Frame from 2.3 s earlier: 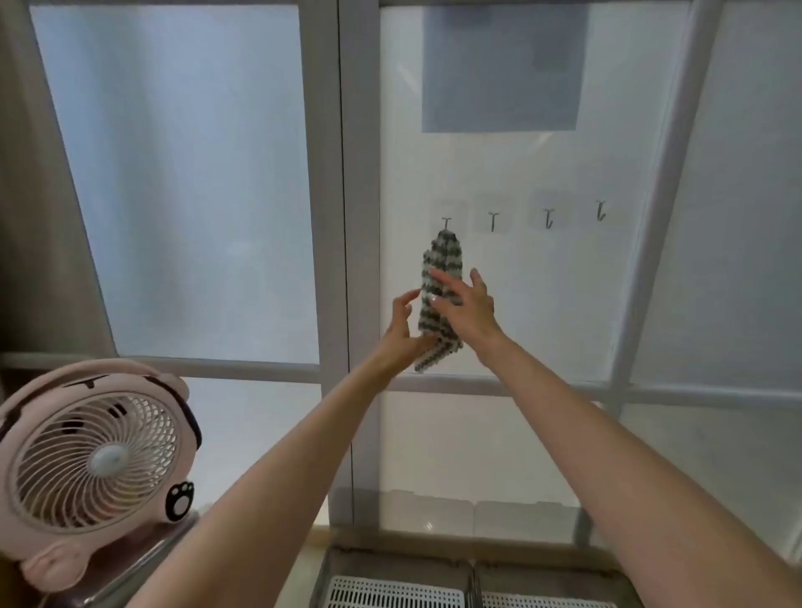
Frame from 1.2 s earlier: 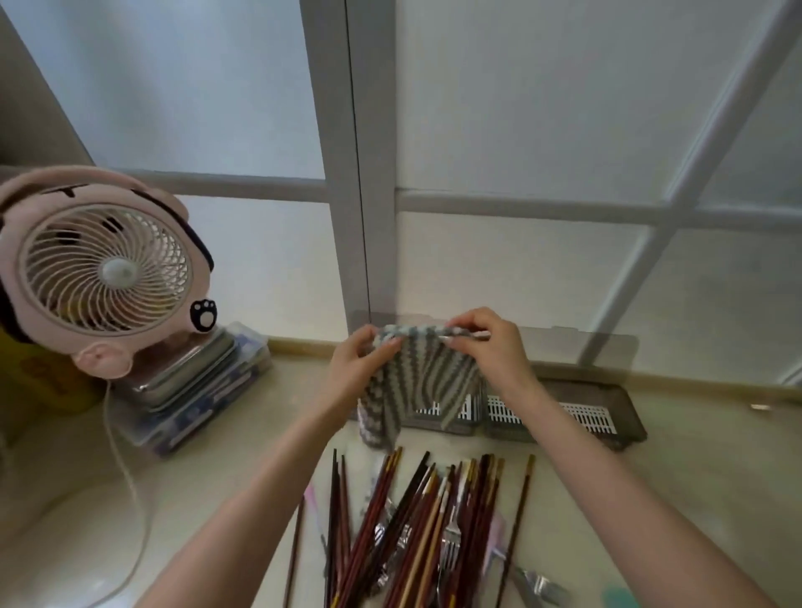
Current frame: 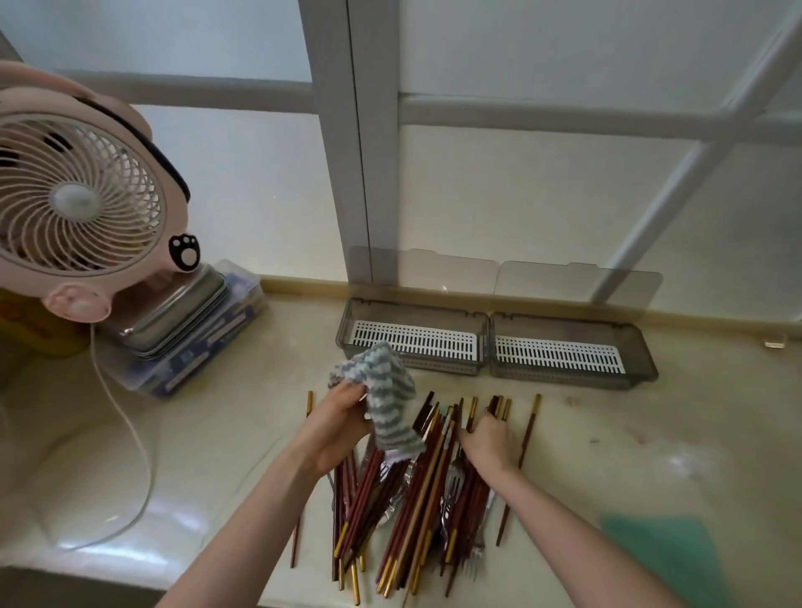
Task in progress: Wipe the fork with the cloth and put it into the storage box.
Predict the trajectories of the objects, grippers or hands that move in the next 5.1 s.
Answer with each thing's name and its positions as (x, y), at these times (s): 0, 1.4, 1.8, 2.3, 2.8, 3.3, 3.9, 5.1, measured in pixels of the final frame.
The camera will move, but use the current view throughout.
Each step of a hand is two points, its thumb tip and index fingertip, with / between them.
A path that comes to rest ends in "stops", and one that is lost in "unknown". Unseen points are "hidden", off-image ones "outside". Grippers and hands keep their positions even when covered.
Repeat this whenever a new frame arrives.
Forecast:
grey and white striped cloth: (386, 395) (425, 476) (411, 455) (419, 370) (414, 376) (422, 405) (404, 405) (408, 395)
fork with cream handle: hidden (460, 372) (459, 359) (429, 363) (400, 365) (392, 348) (426, 323) (424, 339)
left hand: (374, 383)/(389, 377) (427, 429)/(431, 443) (410, 411)/(411, 433) (412, 367)/(426, 364) (396, 368)/(413, 376) (410, 383)/(413, 387) (394, 384)/(399, 389) (405, 379)/(414, 371)
right hand: (461, 426)/(476, 437) (447, 376)/(447, 386) (460, 353)/(451, 364) (438, 372)/(428, 363) (437, 399)/(428, 391) (435, 376)/(447, 372) (436, 325)/(431, 320) (514, 486)/(512, 474)

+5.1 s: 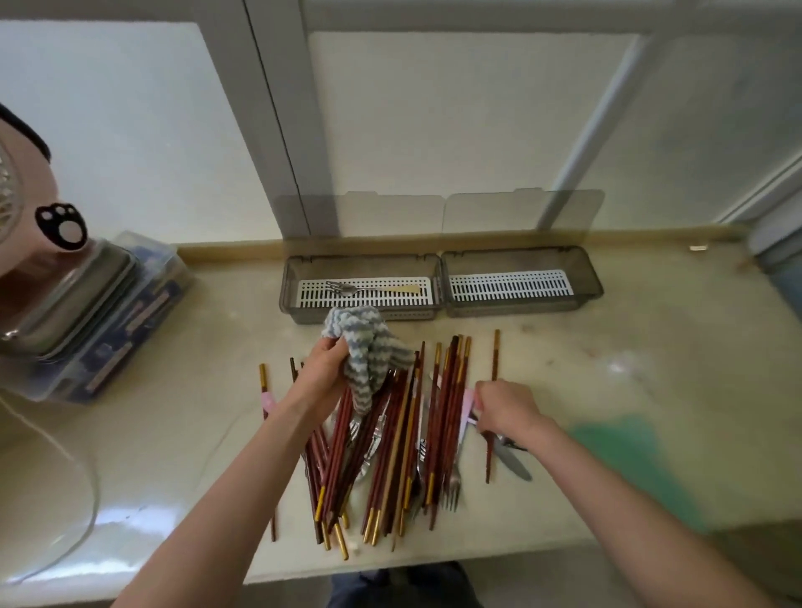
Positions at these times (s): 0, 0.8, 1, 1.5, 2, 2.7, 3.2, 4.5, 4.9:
grey and white striped cloth: (367, 351) (386, 359) (386, 371) (425, 417) (397, 394) (371, 333) (382, 342) (245, 347) (221, 372)
fork with pink handle: (460, 445) (467, 444) (453, 396) (433, 335) (442, 307) (378, 328) (345, 307) (363, 289) (375, 283)
fork with pink handle: (269, 404) (269, 404) (269, 404) (269, 404) (269, 404) (269, 404) (269, 404) (269, 404) (272, 436)
left hand: (361, 335)/(370, 325) (382, 341)/(390, 337) (383, 351)/(397, 352) (407, 376)/(414, 389) (390, 357)/(400, 370) (360, 321)/(373, 324) (372, 332)/(386, 329) (224, 330)/(242, 320) (180, 351)/(203, 344)
right hand: (482, 418)/(479, 407) (457, 404)/(464, 415) (468, 369)/(467, 371) (441, 311)/(447, 312) (467, 269)/(471, 271) (402, 340)/(398, 335) (385, 337)/(397, 331) (352, 286)/(337, 278) (266, 419)/(280, 425)

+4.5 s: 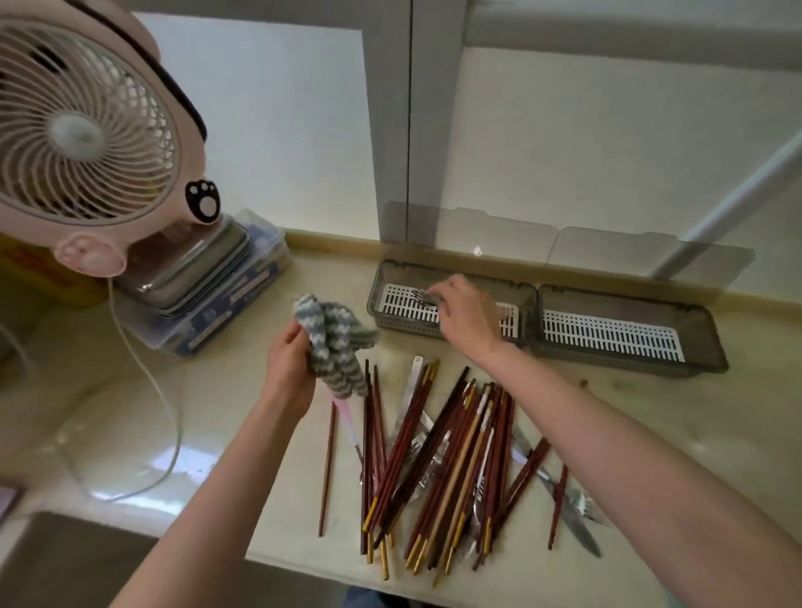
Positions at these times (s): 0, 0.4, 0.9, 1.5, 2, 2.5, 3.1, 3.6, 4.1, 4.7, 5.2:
grey and white striped cloth: (333, 343) (307, 361) (372, 393) (415, 396) (424, 324) (421, 319) (455, 371) (453, 404) (403, 375) (434, 373) (452, 375)
fork with pink handle: (353, 439) (349, 444) (391, 374) (519, 320) (475, 361) (472, 356) (472, 324) (537, 307) (478, 314) (519, 356) (519, 356)
left hand: (318, 323)/(336, 317) (277, 335)/(295, 331) (374, 378)/(388, 387) (402, 362)/(411, 378) (414, 322)/(424, 313) (406, 304)/(415, 302) (451, 342)/(458, 344) (452, 373)/(452, 375) (386, 351)/(396, 348) (422, 351)/(433, 346) (445, 355)/(453, 356)
right hand: (442, 303)/(428, 291) (334, 414)/(345, 423) (411, 320)/(408, 331) (528, 273)/(517, 285) (467, 346)/(459, 348) (479, 358)/(458, 346) (470, 347)/(488, 337) (494, 297)/(485, 281) (487, 286)/(482, 251) (538, 401)/(521, 402) (508, 459)/(514, 437)

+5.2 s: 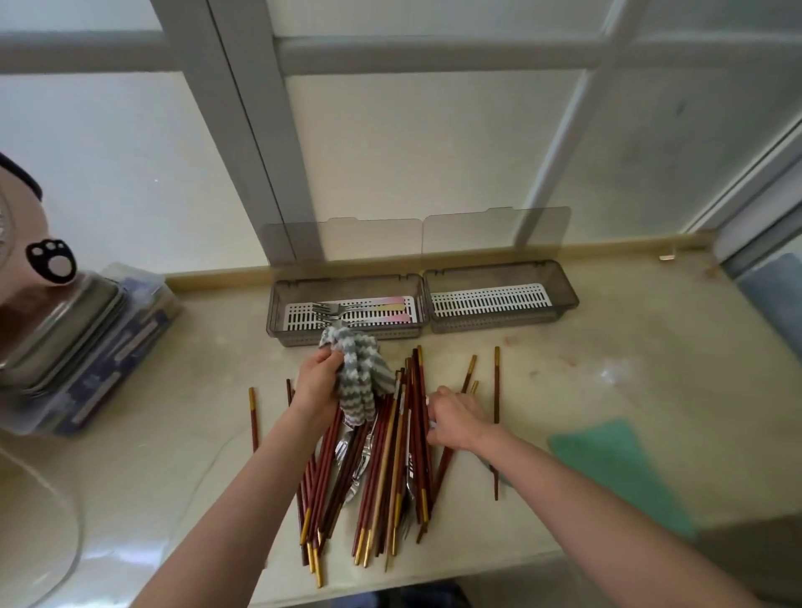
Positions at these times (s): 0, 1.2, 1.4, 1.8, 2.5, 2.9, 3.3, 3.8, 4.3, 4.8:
grey and white striped cloth: (357, 370) (397, 403) (399, 414) (392, 401) (342, 336) (350, 339) (365, 364) (331, 379) (251, 380) (258, 393)
fork with lavender handle: (466, 439) (409, 345) (412, 338) (416, 328) (350, 341) (322, 319) (342, 296) (358, 305) stops
left hand: (345, 353)/(356, 352) (392, 375)/(399, 390) (398, 371)/(396, 389) (387, 361)/(392, 377) (331, 329)/(337, 328) (338, 334)/(350, 331) (357, 343)/(360, 345) (308, 358)/(321, 358) (226, 372)/(248, 361) (237, 383)/(257, 370)
right hand: (430, 432)/(432, 411) (420, 317)/(420, 317) (427, 308)/(425, 307) (444, 291)/(444, 289) (383, 360)/(387, 362) (368, 349)/(362, 349) (373, 314)/(378, 303) (369, 307)/(364, 304) (352, 318)/(338, 305) (360, 418)/(348, 422)

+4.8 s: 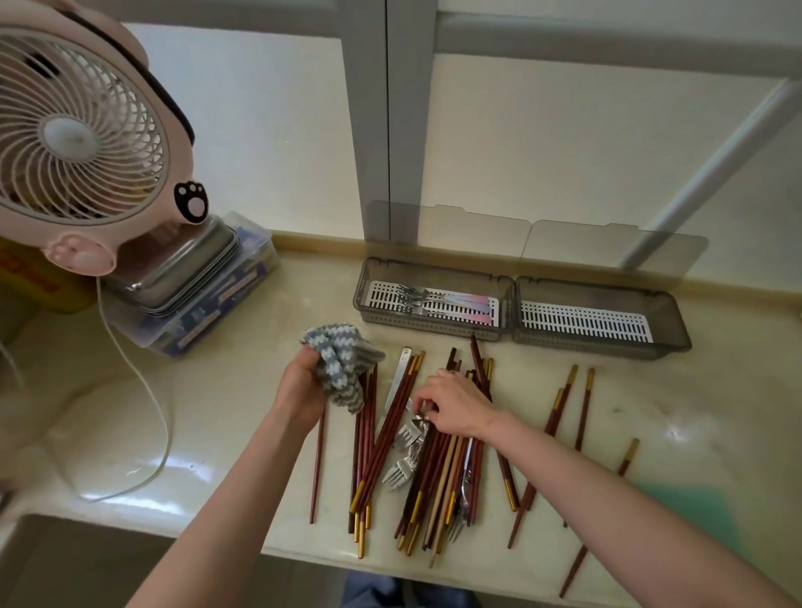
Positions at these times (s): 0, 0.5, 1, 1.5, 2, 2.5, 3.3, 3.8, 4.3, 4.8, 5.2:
grey and white striped cloth: (340, 361) (363, 375) (390, 359) (372, 349) (362, 339) (387, 339) (416, 367) (411, 370) (405, 385) (374, 376) (373, 376)
fork with light blue handle: (420, 424) (427, 418) (413, 349) (405, 365) (443, 346) (390, 342) (408, 308) (429, 296) (459, 292) (452, 300) (452, 300)
left hand: (323, 347)/(343, 339) (361, 356)/(369, 352) (391, 340)/(394, 337) (381, 330)/(373, 333) (374, 331)/(374, 332) (380, 326)/(386, 332) (422, 352)/(426, 351) (428, 353)/(419, 344) (409, 374)/(411, 371) (361, 347)/(367, 351) (352, 344)/(367, 353)
right hand: (426, 409)/(413, 409) (430, 412)/(424, 413) (410, 350)/(404, 346) (399, 367)/(404, 368) (438, 349)/(441, 352) (418, 395)/(404, 360) (418, 359)/(434, 323) (438, 330)/(431, 317) (454, 290)/(444, 283) (431, 324)/(421, 319) (424, 441)/(413, 440)

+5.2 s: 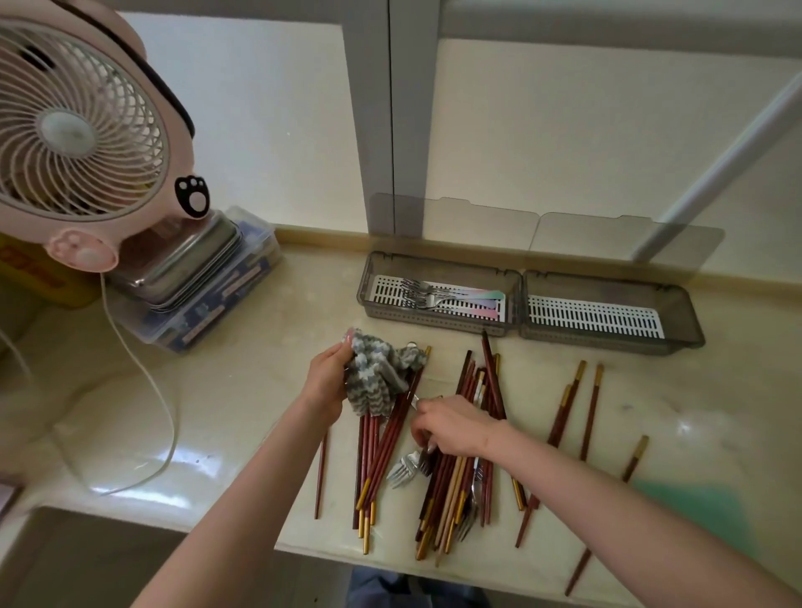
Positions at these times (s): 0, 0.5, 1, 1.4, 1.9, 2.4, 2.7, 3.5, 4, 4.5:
grey and white striped cloth: (377, 372) (381, 373) (384, 376) (378, 377) (401, 377) (389, 360) (369, 351) (393, 363) (412, 372) (432, 392)
all-steel fork: (429, 448) (439, 437) (447, 435) (441, 378) (421, 371) (419, 376) (424, 382) (394, 359) (375, 314) (454, 315)
left hand: (356, 340)/(371, 349) (365, 339)/(379, 348) (367, 344)/(384, 354) (361, 362)/(376, 350) (406, 354)/(413, 353) (405, 324)/(391, 330) (368, 311)/(362, 324) (395, 327)/(395, 340) (416, 346)/(419, 351) (433, 374)/(429, 373)
right hand: (429, 438)/(418, 437) (429, 430)/(425, 432) (445, 430)/(441, 428) (432, 365)/(435, 367) (414, 352)/(414, 356) (416, 371)/(416, 372) (429, 390)/(428, 392) (414, 410)/(405, 384) (413, 361)/(433, 364) (445, 320)/(441, 320)

